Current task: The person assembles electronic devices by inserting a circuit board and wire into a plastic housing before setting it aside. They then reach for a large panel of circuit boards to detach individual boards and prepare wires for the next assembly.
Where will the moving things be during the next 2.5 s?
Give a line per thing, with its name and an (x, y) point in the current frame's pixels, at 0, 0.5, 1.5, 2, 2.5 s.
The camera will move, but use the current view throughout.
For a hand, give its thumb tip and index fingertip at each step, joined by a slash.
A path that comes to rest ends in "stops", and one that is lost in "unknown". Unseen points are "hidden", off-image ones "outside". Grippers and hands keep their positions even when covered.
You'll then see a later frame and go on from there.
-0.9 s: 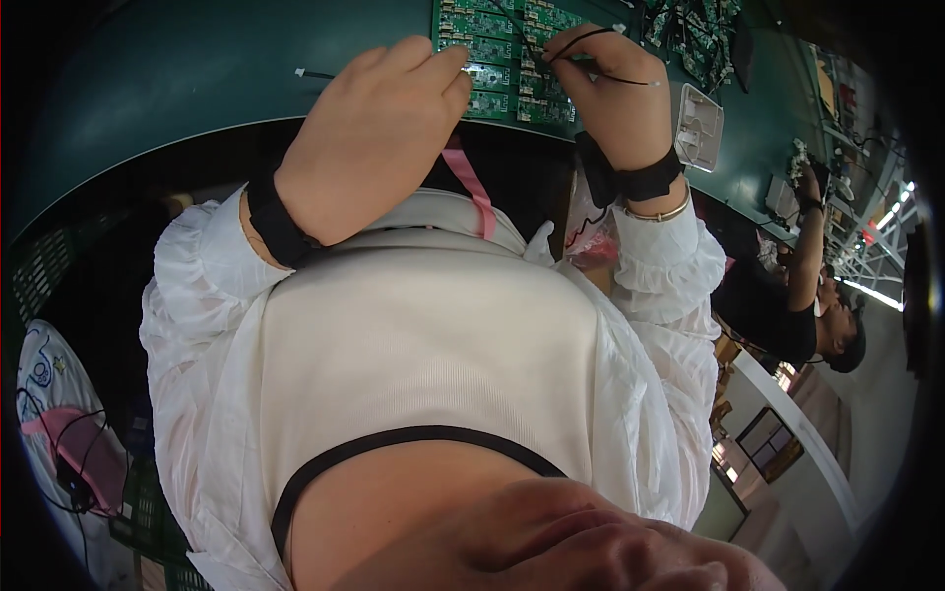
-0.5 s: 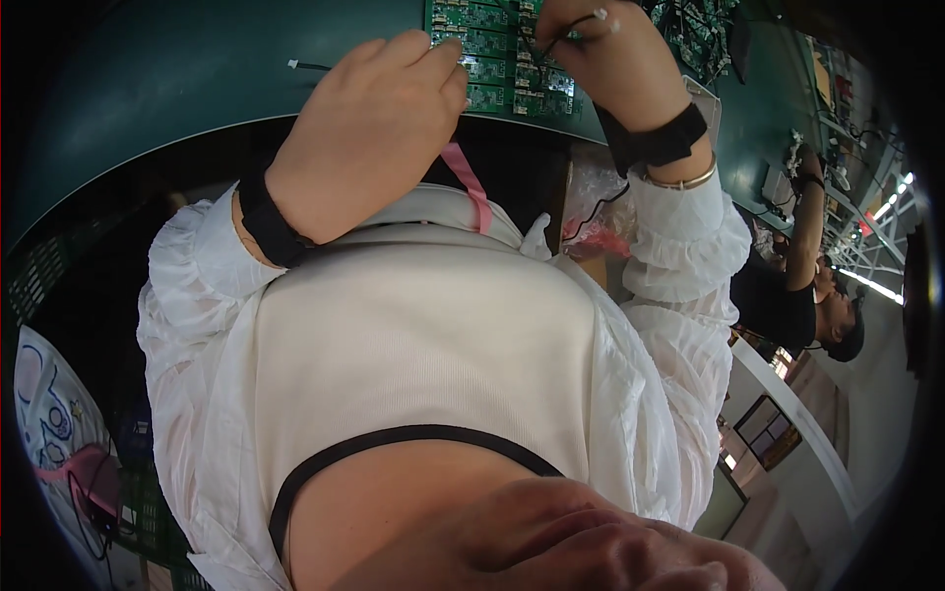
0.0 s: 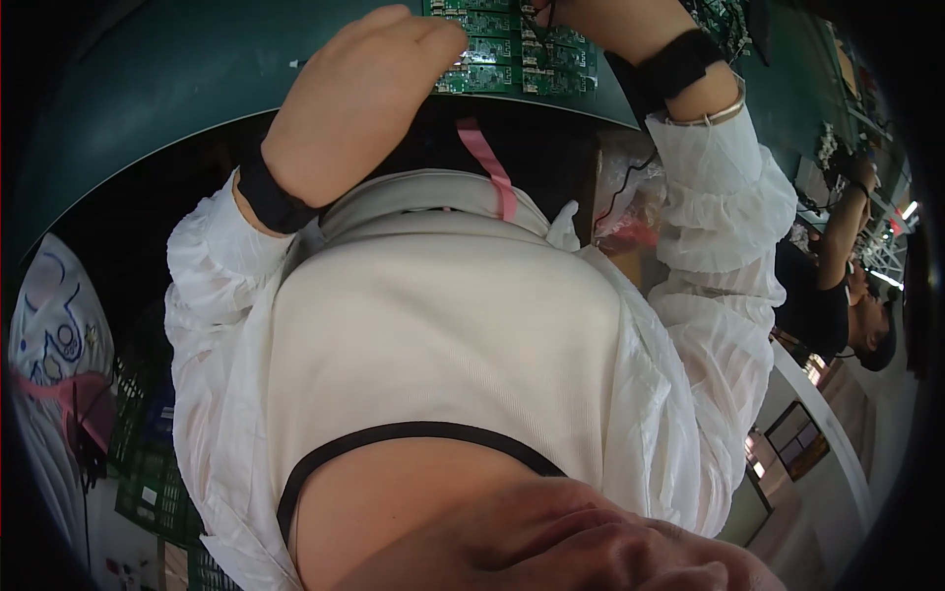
black wire with white connector: (301, 64) (482, 59) hidden hidden hidden
small bunch of black wires with white connectors: (543, 18) (535, 20) (545, 5) outside hidden
left hand: (430, 68)/(450, 51) (467, 81)/(478, 60) (432, 107)/(450, 57) (417, 105)/(440, 56) (400, 84)/(435, 42)
right hand: (566, 3)/(562, 2) (506, 90)/(499, 71) outside outside (538, 61)/(550, 52)

